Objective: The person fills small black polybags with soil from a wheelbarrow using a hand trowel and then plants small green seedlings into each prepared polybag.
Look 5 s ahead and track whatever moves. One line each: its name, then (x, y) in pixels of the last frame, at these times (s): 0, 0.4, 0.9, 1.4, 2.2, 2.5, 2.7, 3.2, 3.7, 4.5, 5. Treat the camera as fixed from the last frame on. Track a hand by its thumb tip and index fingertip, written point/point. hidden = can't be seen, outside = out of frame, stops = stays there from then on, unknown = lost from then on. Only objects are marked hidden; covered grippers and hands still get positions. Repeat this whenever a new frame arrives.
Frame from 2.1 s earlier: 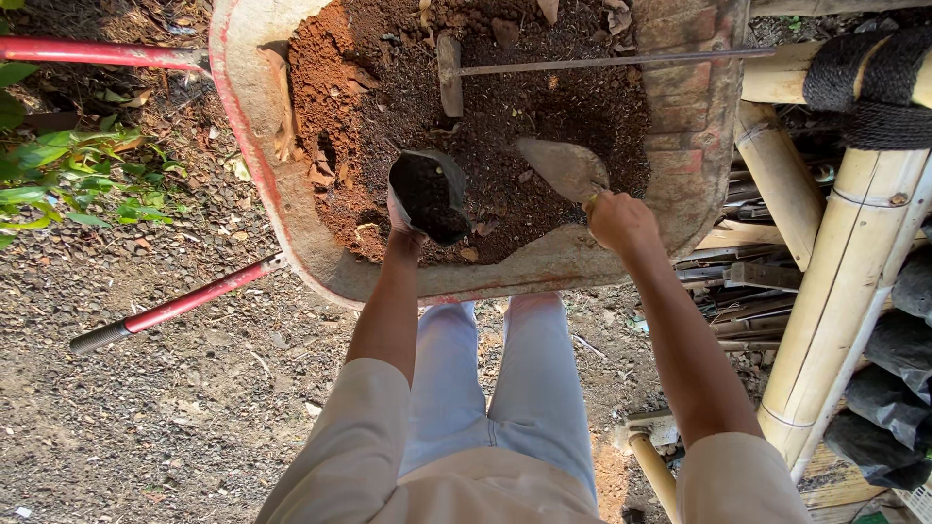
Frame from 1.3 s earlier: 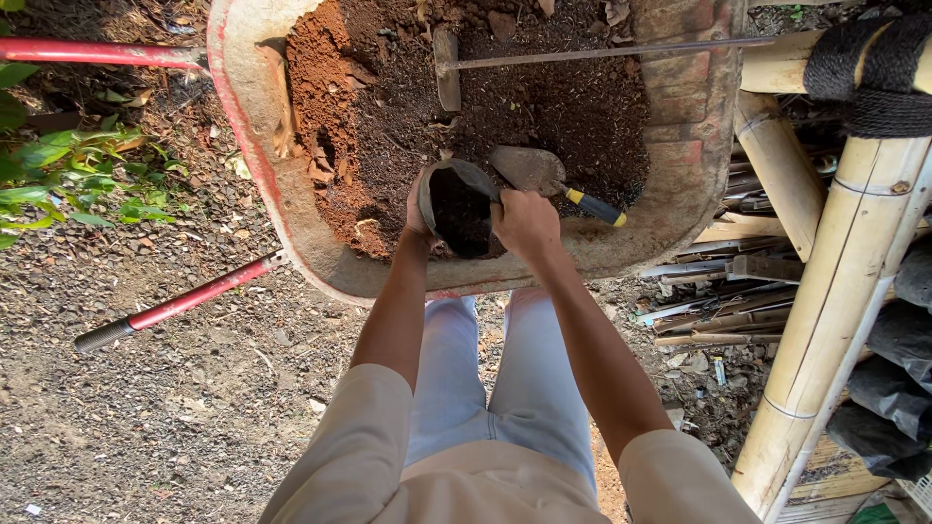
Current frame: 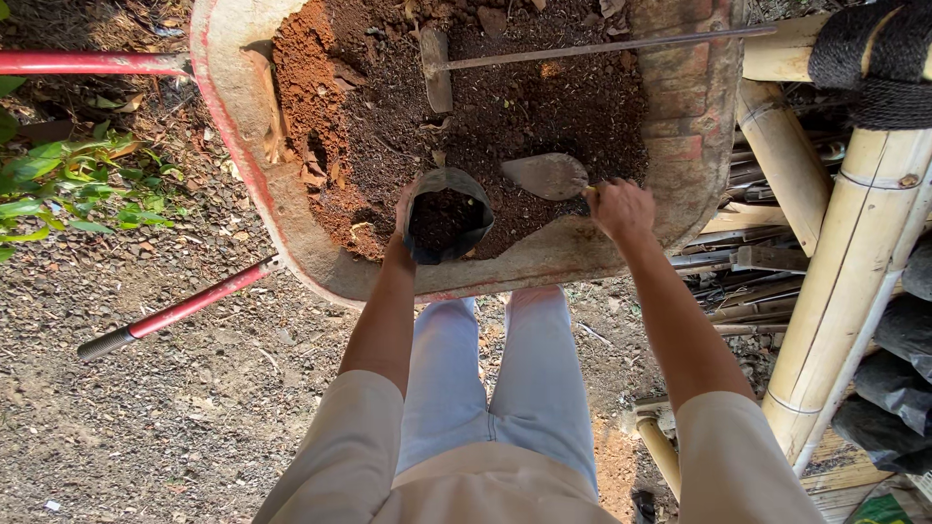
small black polybag: (447, 215) (454, 204) (431, 203) (432, 190) (455, 185) (461, 185) (457, 186) (456, 186) (455, 191) (454, 204) (470, 215)
hand trowel with black and yellow handle: (562, 179) (521, 172) (539, 184) (510, 184) (580, 158) (558, 160) (530, 162) stops
left hand: (418, 179)/(436, 175) (419, 163)/(442, 160) (390, 172)/(411, 170) (397, 158)/(428, 157) (414, 160)/(445, 158) (418, 162)/(447, 156) (415, 161)/(446, 157) (411, 158)/(440, 155) (410, 156)/(435, 148) (421, 213)/(438, 181) (439, 182)/(463, 181)
right hand: (586, 189)/(605, 204) (524, 183)/(541, 201) (584, 215)/(597, 227) (559, 216)/(589, 231) (602, 199)/(616, 212) (561, 195)/(580, 192) (496, 187)/(514, 204) (501, 215)/(505, 209) (482, 220)/(491, 235) (486, 213)/(507, 212) (490, 219)/(497, 207)

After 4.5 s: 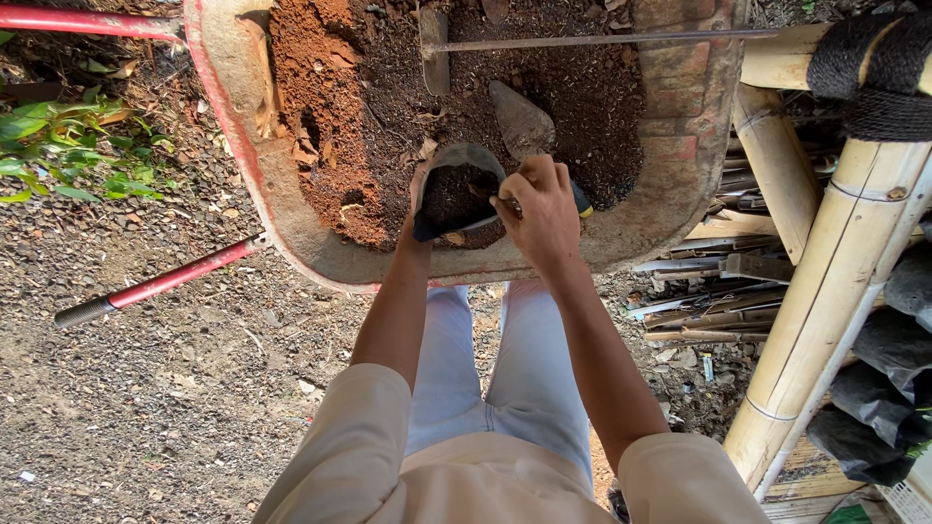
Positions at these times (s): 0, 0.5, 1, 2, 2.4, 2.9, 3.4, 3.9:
small black polybag: (460, 191) (477, 203) (473, 207) (464, 186) (506, 199) (603, 266) (820, 475) outside
left hand: (427, 200)/(444, 168) (445, 172)/(469, 170) (441, 166)/(464, 161) (417, 161)/(454, 143) (457, 145)/(487, 148) (541, 228)/(590, 207) (790, 405)/(832, 400) outside
right hand: (493, 198)/(515, 197) (497, 205)/(505, 193) (504, 177)/(508, 148) (515, 158)/(501, 127) (566, 161)/(537, 133) (655, 272)/(638, 233) (863, 514)/(857, 451) outside

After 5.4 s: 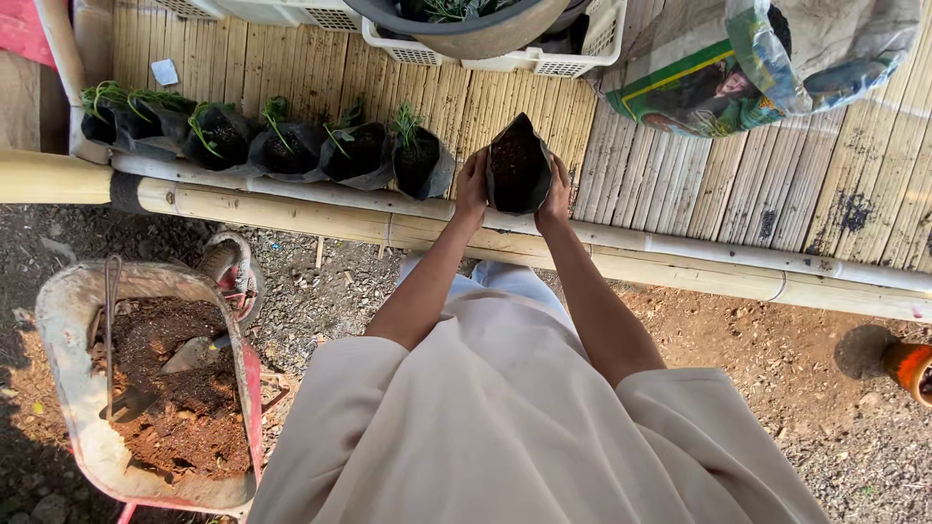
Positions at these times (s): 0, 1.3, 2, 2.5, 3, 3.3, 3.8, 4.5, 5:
small black polybag: (517, 167) (496, 185) (489, 176) stops
left hand: (481, 152)/(494, 147) (476, 172)/(475, 181) (502, 143)/(502, 132) (491, 58)/(494, 49) outside outside (442, 8)/(435, 2) outside (521, 16)/outside
right hand: (554, 160)/(546, 147) (517, 179)/(523, 184) (510, 128)/(519, 132) (528, 56)/(543, 66) outside outside outside outside outside

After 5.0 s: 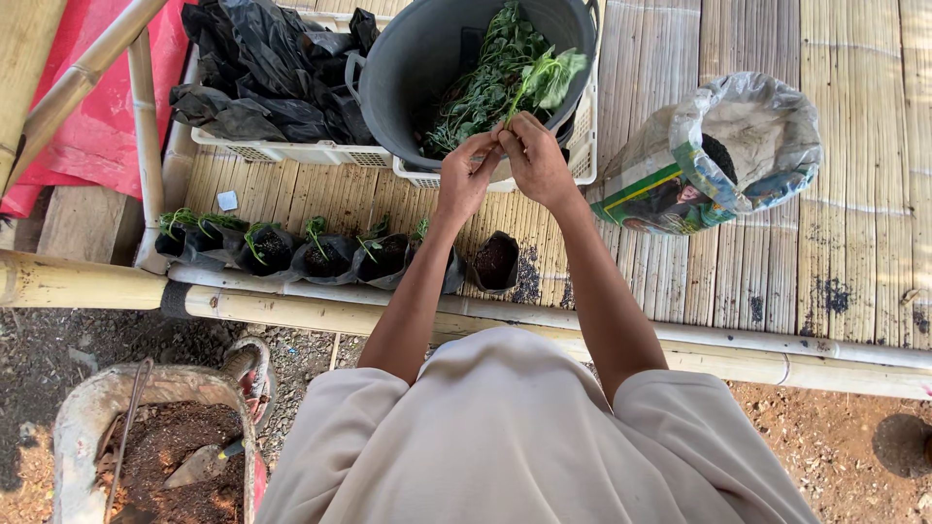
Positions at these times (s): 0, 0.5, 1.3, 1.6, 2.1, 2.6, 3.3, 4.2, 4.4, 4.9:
small green seedling: (539, 87) (569, 150) (505, 188) (504, 215) (481, 227) (503, 289) (513, 273) (511, 225) (507, 219) (516, 218)
left hand: (501, 151)/(503, 135) (502, 178)/(502, 165) (461, 224)/(474, 217) (472, 251)/(482, 250) (488, 271)/(492, 262) (513, 311)/(513, 302) (491, 290)/(490, 282) (489, 256)/(494, 251) (499, 260)/(503, 255) (504, 259)/(508, 250)
right hand: (504, 132)/(501, 135) (519, 170)/(518, 169) (471, 220)/(473, 218) (472, 247)/(474, 248) (495, 268)/(499, 268) (525, 319)/(532, 315) (519, 303)/(520, 300) (508, 257)/(509, 254) stops

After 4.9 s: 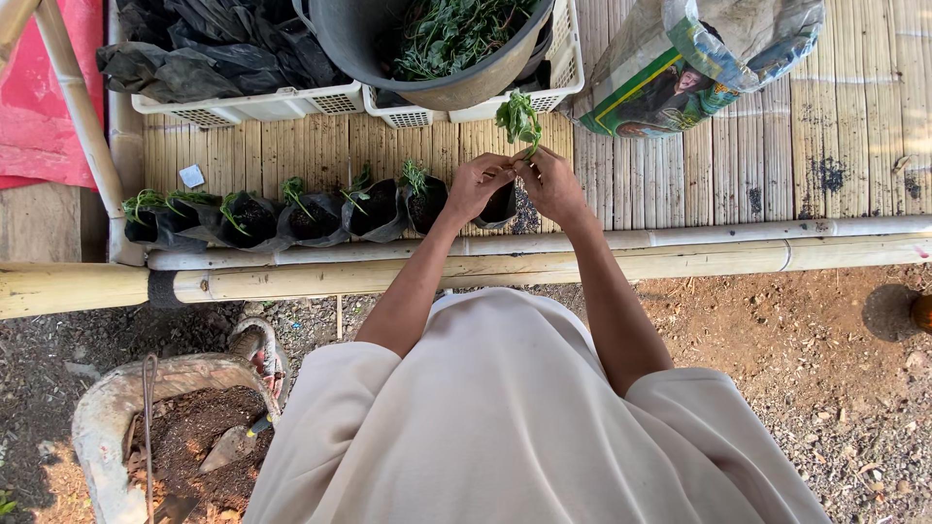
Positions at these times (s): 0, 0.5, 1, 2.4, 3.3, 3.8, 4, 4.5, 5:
small black polybag: (497, 202) (497, 202) (497, 202) (480, 193) (478, 195) (478, 197) (479, 203) (481, 196) (474, 196)
small green seedling: (520, 125) (511, 128) (490, 132) (464, 182) (459, 185) (453, 185) (456, 186) (452, 195) (450, 186)
left hand: (512, 174)/(514, 166) (509, 174)/(510, 165) (487, 174)/(488, 167) (459, 208)/(466, 193) (458, 208)/(458, 191) (458, 206)/(457, 187) (458, 207)/(457, 189) (457, 214)/(458, 198) (458, 214)/(459, 201)
right hand: (519, 166)/(519, 163) (513, 164)/(512, 162) (492, 167)/(494, 164) (484, 205)/(484, 205) (483, 212)/(483, 209) (478, 210)/(480, 206) (480, 215)/(482, 216) (483, 213)/(482, 210) (476, 210)/(479, 214)

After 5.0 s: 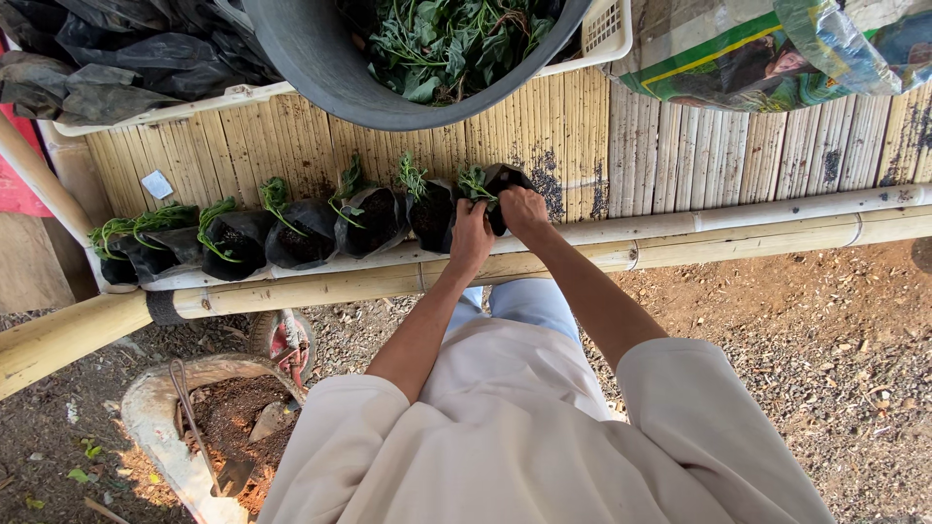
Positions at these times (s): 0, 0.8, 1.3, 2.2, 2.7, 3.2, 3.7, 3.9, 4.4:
right hand: (504, 203)/(507, 206) (506, 198)/(506, 193) (507, 204)/(510, 207) (508, 201)/(508, 205) (506, 203)/(508, 206) (524, 185)/(526, 178) (528, 191)/(542, 183) (533, 188)/(540, 190) (507, 209)/(504, 192)

